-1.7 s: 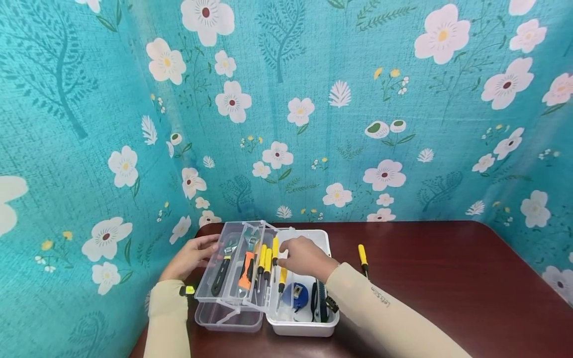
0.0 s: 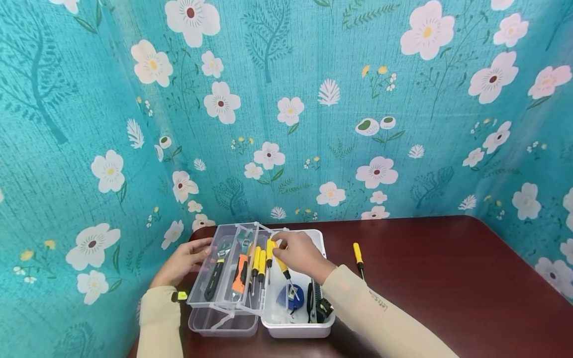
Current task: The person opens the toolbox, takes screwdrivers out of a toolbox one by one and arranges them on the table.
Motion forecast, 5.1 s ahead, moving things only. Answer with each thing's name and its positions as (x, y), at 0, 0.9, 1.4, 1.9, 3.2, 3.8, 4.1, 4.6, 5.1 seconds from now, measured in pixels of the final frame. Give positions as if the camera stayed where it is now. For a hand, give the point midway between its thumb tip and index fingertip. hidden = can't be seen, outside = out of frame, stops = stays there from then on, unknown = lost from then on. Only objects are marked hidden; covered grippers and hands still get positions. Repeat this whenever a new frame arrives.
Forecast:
yellow and black screwdriver: (286, 272) (314, 253) (329, 253) (339, 253) (367, 260) stops
right hand: (277, 247) (309, 227) (325, 227) (336, 228) (366, 239) (369, 245) stops

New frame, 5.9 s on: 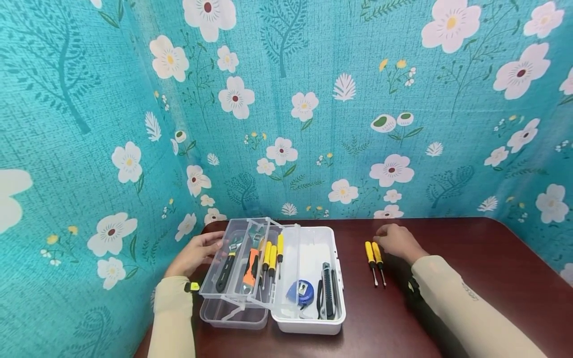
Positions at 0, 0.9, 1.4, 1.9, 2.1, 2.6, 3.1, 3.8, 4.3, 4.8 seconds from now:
right hand: (381, 239) (340, 228) (316, 224) (296, 227) (292, 230) (285, 239) (283, 242) (282, 243) (284, 245) (285, 237)

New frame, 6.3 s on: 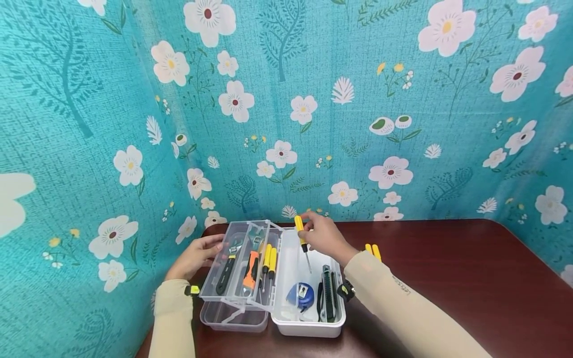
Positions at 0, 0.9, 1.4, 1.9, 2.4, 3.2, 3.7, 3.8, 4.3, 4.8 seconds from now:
yellow and black screwdriver: (303, 243) (326, 243) (339, 247) (353, 248) (362, 249) (378, 253) (383, 258) (384, 259) (387, 261) (387, 263)
right hand: (304, 224) (328, 226) (341, 230) (356, 231) (366, 233) (381, 241) (388, 245) (389, 245) (391, 249) (391, 252)

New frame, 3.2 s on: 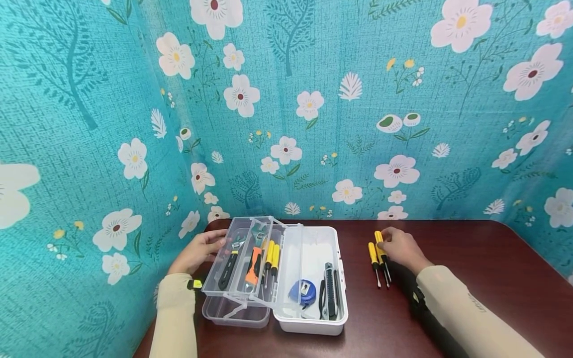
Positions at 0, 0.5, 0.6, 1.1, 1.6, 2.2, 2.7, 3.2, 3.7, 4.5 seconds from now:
yellow and black screwdriver: (382, 253) (388, 257) (388, 258) (391, 261) stops
right hand: (386, 240) (392, 244) (393, 245) (395, 249) (395, 251) (396, 251) (392, 244) (361, 231) (328, 223) (290, 228)

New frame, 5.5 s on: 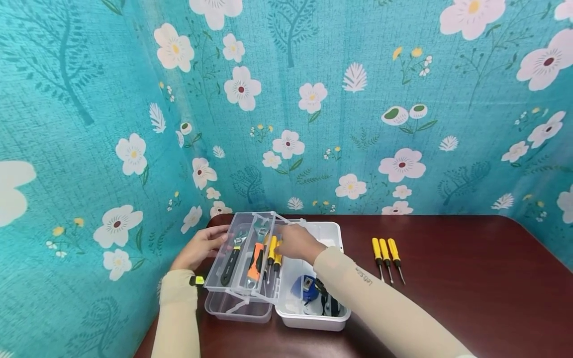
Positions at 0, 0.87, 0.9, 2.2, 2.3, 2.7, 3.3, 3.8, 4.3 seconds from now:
yellow and black screwdriver: (278, 263) (287, 261) (287, 260) (312, 246) (318, 247) (340, 246) (366, 247) (385, 251) (401, 254)
right hand: (280, 241) (286, 249) (286, 250) (310, 225) (316, 224) (337, 223) (363, 224) (382, 229) (398, 233)

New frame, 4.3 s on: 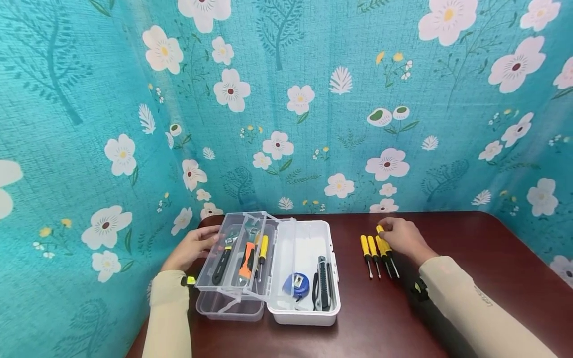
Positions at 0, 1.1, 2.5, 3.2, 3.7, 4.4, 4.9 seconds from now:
right hand: (385, 230) (393, 239) (394, 240) (388, 233) (362, 226) (313, 217) (287, 220)

